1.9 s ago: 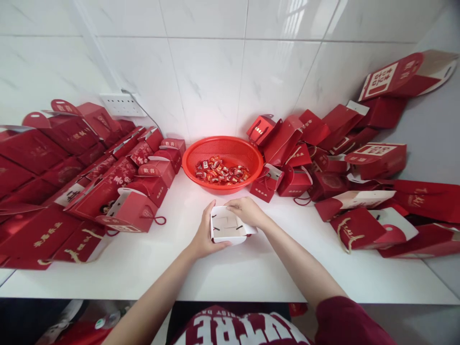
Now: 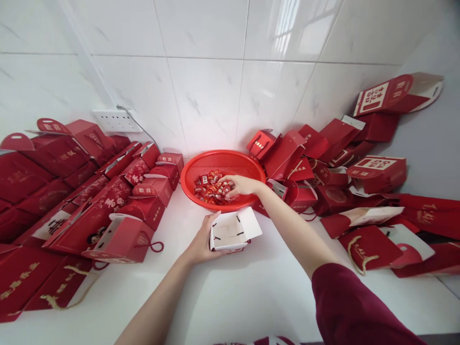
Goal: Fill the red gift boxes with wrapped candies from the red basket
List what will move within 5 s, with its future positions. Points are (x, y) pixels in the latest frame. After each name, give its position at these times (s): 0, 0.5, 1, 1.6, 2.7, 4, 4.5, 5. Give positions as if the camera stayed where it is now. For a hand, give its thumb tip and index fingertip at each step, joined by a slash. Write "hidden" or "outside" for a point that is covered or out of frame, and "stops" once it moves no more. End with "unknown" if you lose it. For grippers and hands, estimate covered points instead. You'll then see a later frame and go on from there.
open red gift box with white interior: (230, 232) (231, 232) (231, 233) (230, 232) (239, 246) stops
red wrapped candy: hidden hidden hidden (233, 196) (229, 243) stops
left hand: (228, 254)/(220, 212) (228, 254)/(220, 212) (228, 254)/(222, 213) (228, 253)/(222, 213) (229, 266)/(230, 224) (209, 189)/(208, 184) (213, 182)/(210, 181) (207, 172)/(205, 175)
right hand: (228, 198)/(218, 183) (229, 187)/(224, 179) (231, 188)/(227, 178) (233, 191)/(225, 190) (241, 270)/(244, 219) (245, 275)/(244, 221) stops

